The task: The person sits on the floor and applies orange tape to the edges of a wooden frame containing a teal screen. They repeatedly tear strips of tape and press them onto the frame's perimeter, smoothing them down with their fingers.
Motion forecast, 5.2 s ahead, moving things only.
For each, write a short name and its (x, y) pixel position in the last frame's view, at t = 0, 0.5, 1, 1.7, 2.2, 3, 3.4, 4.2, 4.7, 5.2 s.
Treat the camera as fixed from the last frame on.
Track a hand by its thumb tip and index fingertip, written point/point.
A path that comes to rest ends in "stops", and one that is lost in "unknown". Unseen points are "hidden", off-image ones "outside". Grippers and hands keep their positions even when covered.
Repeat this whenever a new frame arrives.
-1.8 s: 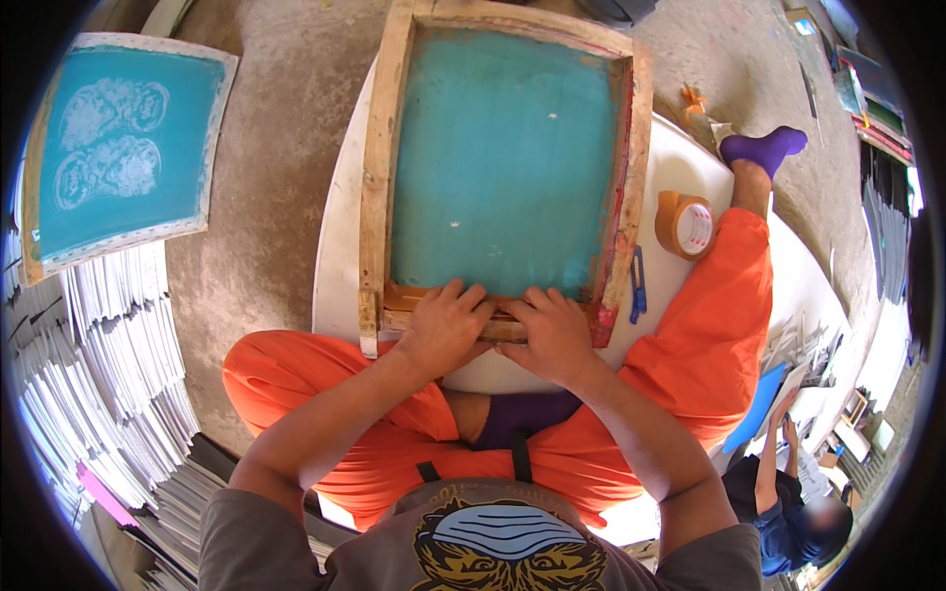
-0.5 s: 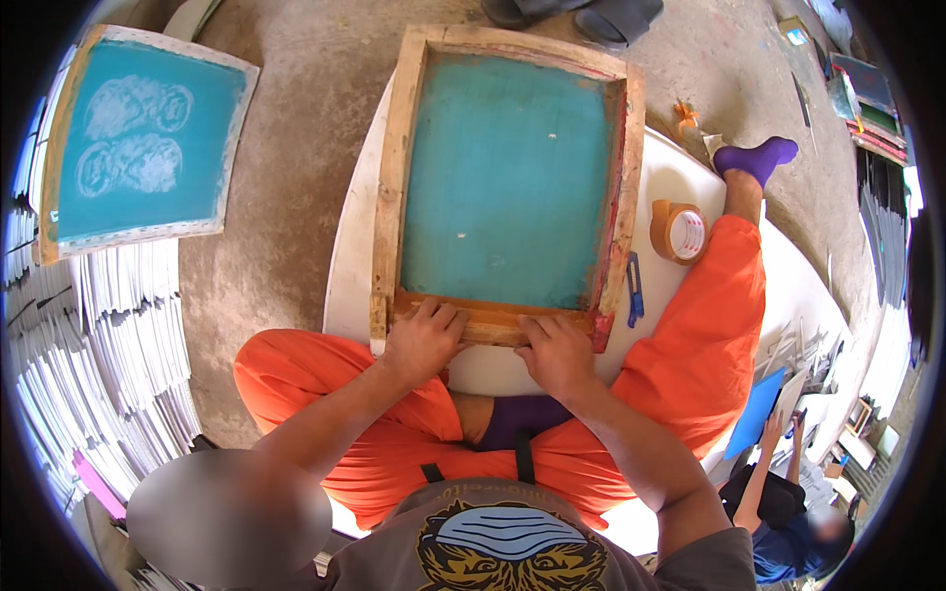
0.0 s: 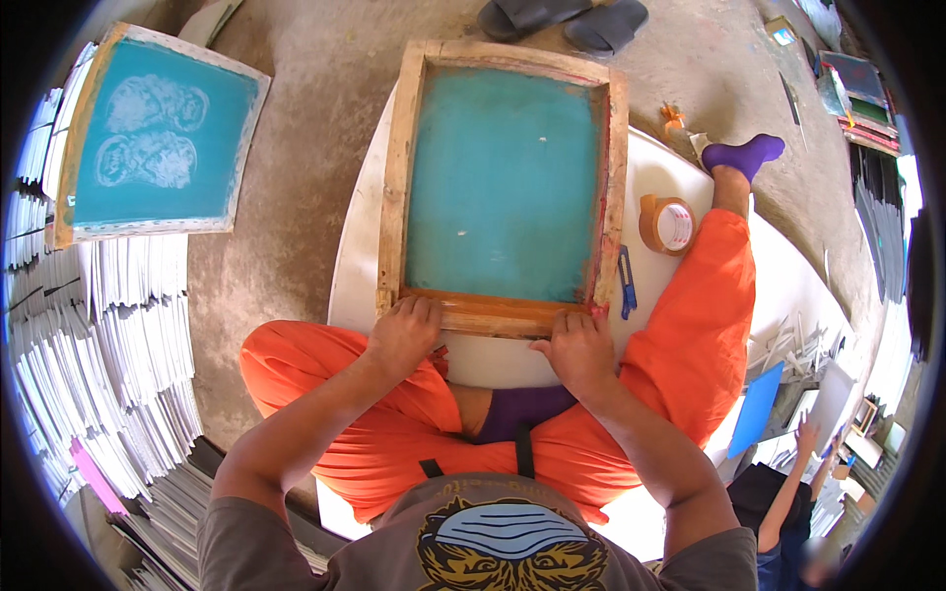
left hand: (429, 330)/(432, 305) (424, 310)/(436, 283) (500, 314)/(503, 281) (414, 303)/(410, 276) (419, 318)/(415, 275) (412, 323)/(411, 279) (408, 317)/(398, 278) (416, 304)/(411, 283) (409, 317)/(399, 271) (419, 316)/(413, 279)
right hand: (538, 345)/(562, 318) (555, 325)/(562, 301) (529, 319)/(535, 295) (572, 319)/(591, 296) (513, 326)/(521, 299) stops

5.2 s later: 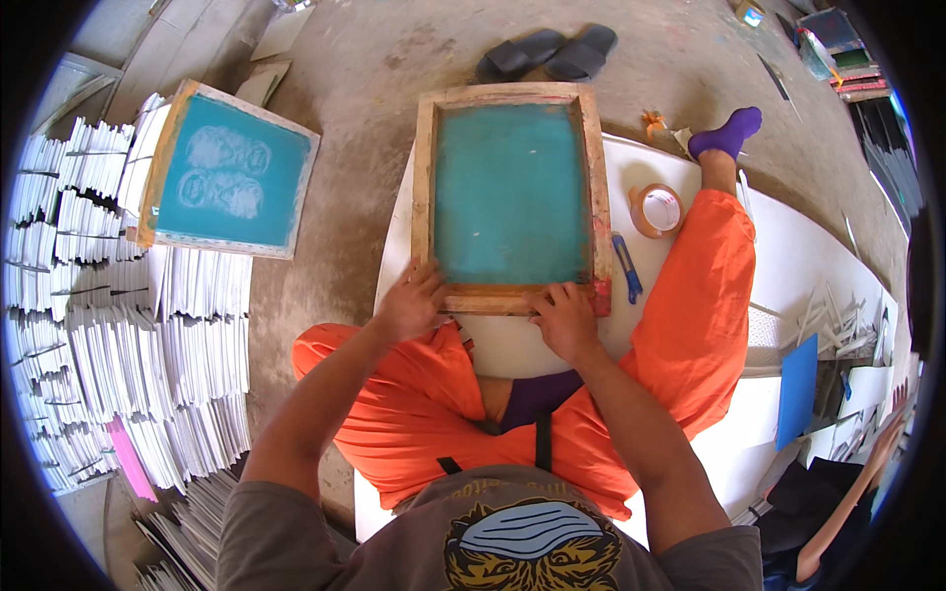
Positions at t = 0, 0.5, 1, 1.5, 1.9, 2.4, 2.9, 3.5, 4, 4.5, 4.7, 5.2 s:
left hand: (448, 321)/(442, 290) (467, 322)/(470, 300) (484, 330)/(487, 298) (469, 330)/(474, 298) (468, 330)/(471, 301) (469, 329)/(472, 300) (467, 329)/(475, 302) (489, 330)/(489, 305) (502, 333)/(478, 303) (460, 321)/(442, 300) stops
right hand: (535, 320)/(528, 297) (506, 326)/(505, 296) (528, 334)/(541, 301) (526, 322)/(523, 296) (487, 314)/(489, 299) (474, 299)/(490, 304) (484, 286)/(508, 303) (537, 286)/(571, 307) (532, 287)/(570, 307) (554, 288)/(594, 311) (565, 286)/(589, 306) (572, 326)/(575, 299)

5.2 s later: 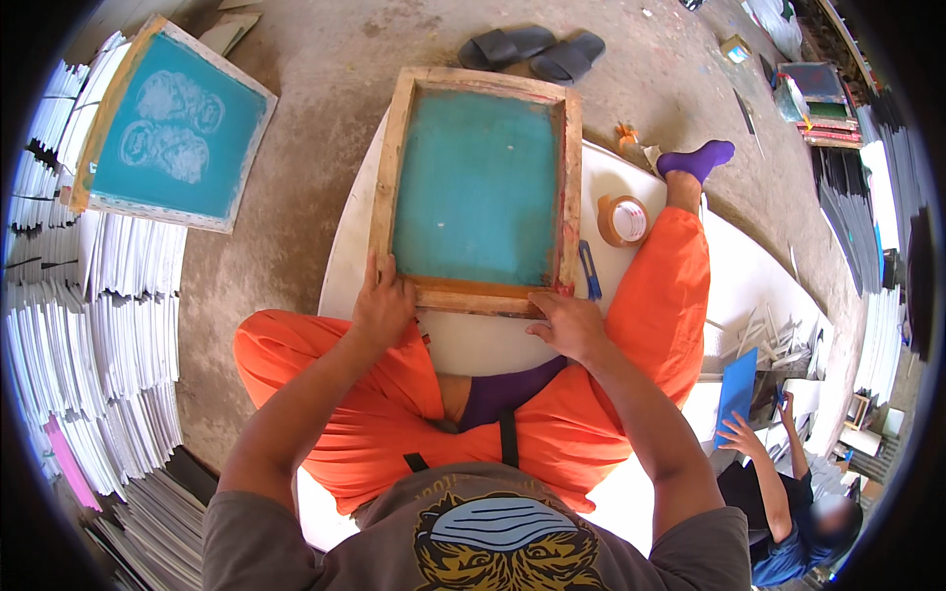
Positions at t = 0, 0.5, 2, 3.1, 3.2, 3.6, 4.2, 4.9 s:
wooden frame with plain teal screen: (477, 186) (477, 186) (441, 206) (435, 210) stops
left hand: (414, 307)/(397, 288) (415, 309)/(389, 286) (333, 219)/(324, 244) (334, 152)/(310, 148) (331, 148)/(309, 144) (317, 142)/(309, 145) (323, 138)/(320, 141) (323, 227)/(294, 199)
right hand: (531, 325)/(536, 298) (531, 323)/(550, 298) (555, 185)/(587, 158) (543, 264)/(565, 258) (541, 264)/(563, 257) (541, 266)/(565, 258) (544, 268)/(565, 255) (542, 260)/(563, 249)

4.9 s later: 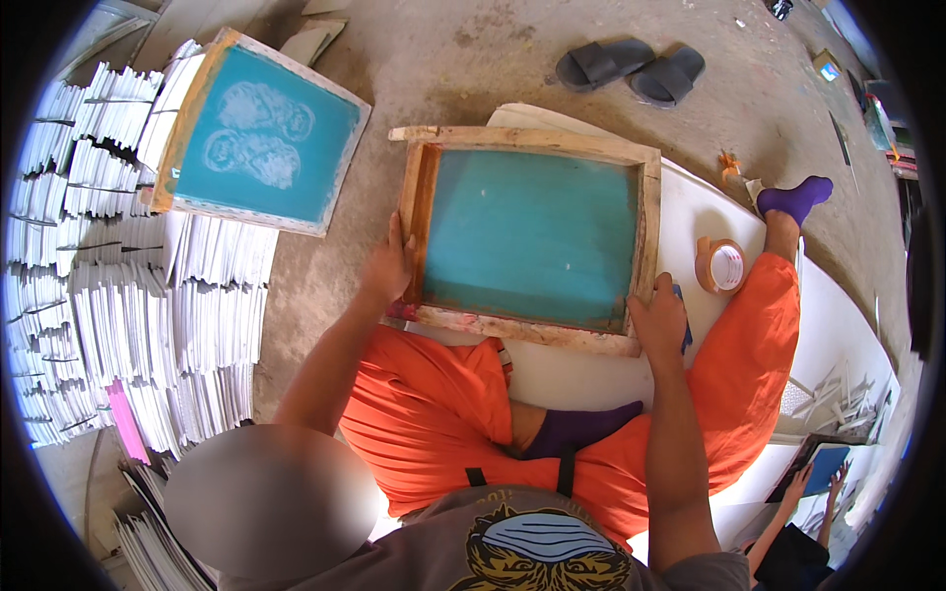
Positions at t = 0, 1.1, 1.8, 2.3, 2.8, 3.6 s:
left hand: (416, 242)/(386, 211) (417, 211)/(393, 219) (420, 197)/(394, 205) (420, 198)/(393, 180) unknown

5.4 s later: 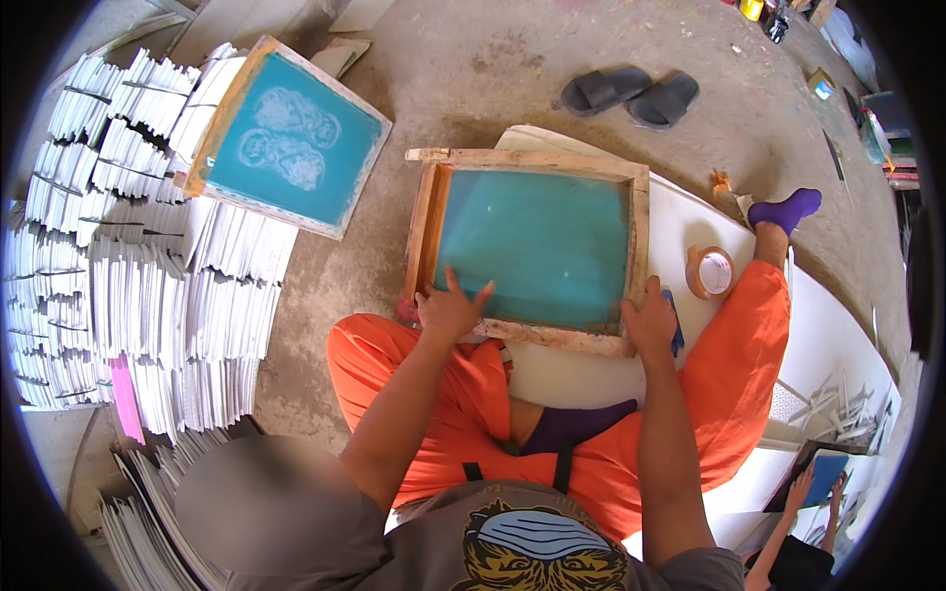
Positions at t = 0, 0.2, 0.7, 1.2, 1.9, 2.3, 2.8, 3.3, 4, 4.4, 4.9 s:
wooden frame with plain teal screen: (534, 248) (529, 247) (576, 241) stops
blue utility knife: (674, 322) (674, 322) (680, 328) (698, 316) (695, 332) stops
left hand: (480, 283)/(440, 268) (410, 260)/(400, 267) (458, 258)/(444, 248) (476, 268)/(452, 262) (469, 297)/(449, 260) (473, 329)/(463, 292) (469, 328)/(464, 299) (468, 328)/(463, 295) (470, 322)/(464, 295) (483, 327)/(485, 293) (508, 309)/(501, 283)
right hand: (627, 300)/(648, 288) (628, 299)/(647, 290) (684, 319)/(691, 311) (694, 318)/(711, 305) (669, 311)/(691, 290) (669, 314)/(689, 295) (670, 313)/(687, 295) (669, 313)/(687, 294) (667, 312)/(685, 293) (666, 312)/(687, 294) (698, 292)/(708, 283)

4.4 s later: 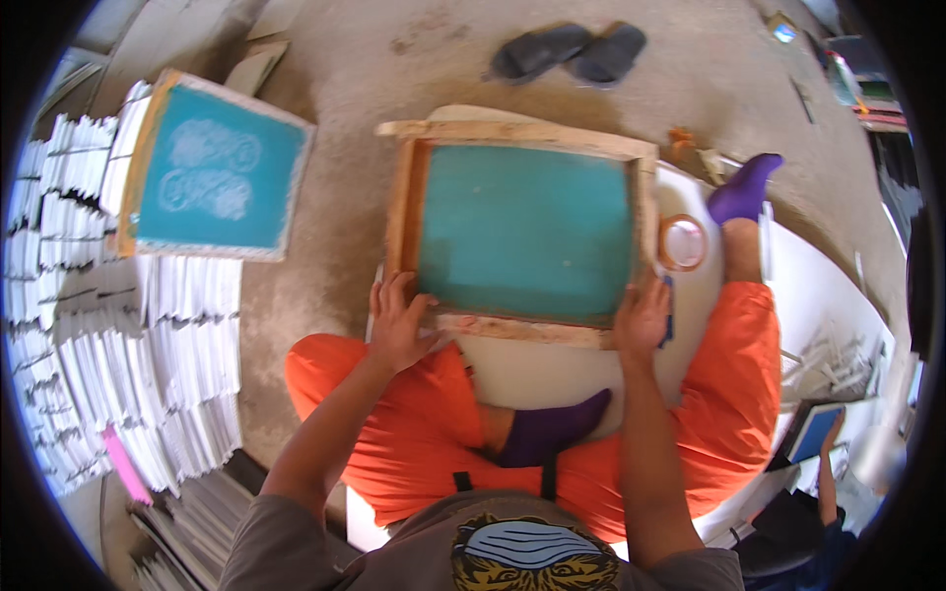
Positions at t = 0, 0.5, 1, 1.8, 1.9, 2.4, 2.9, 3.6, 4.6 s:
roll of orange tape: (681, 242) (681, 235) (646, 295) (599, 343) (597, 345) (572, 358) (579, 349) (646, 344) (673, 331)
left hand: (437, 334)/(431, 299) (456, 314)/(444, 288) (581, 232)/(595, 218) (572, 295)/(566, 297) (571, 302)/(567, 298) (539, 315)/(536, 313) (488, 313)/(484, 317) (383, 283)/(389, 284) (387, 283)/(389, 288)
right hand: (633, 286)/(653, 265) (665, 260)/(676, 249) (650, 325)/(665, 313) (608, 360)/(618, 344) (606, 361)/(613, 344) (566, 380)/(585, 332) (588, 359)/(593, 324) (642, 352)/(639, 315) (656, 348)/(667, 309)

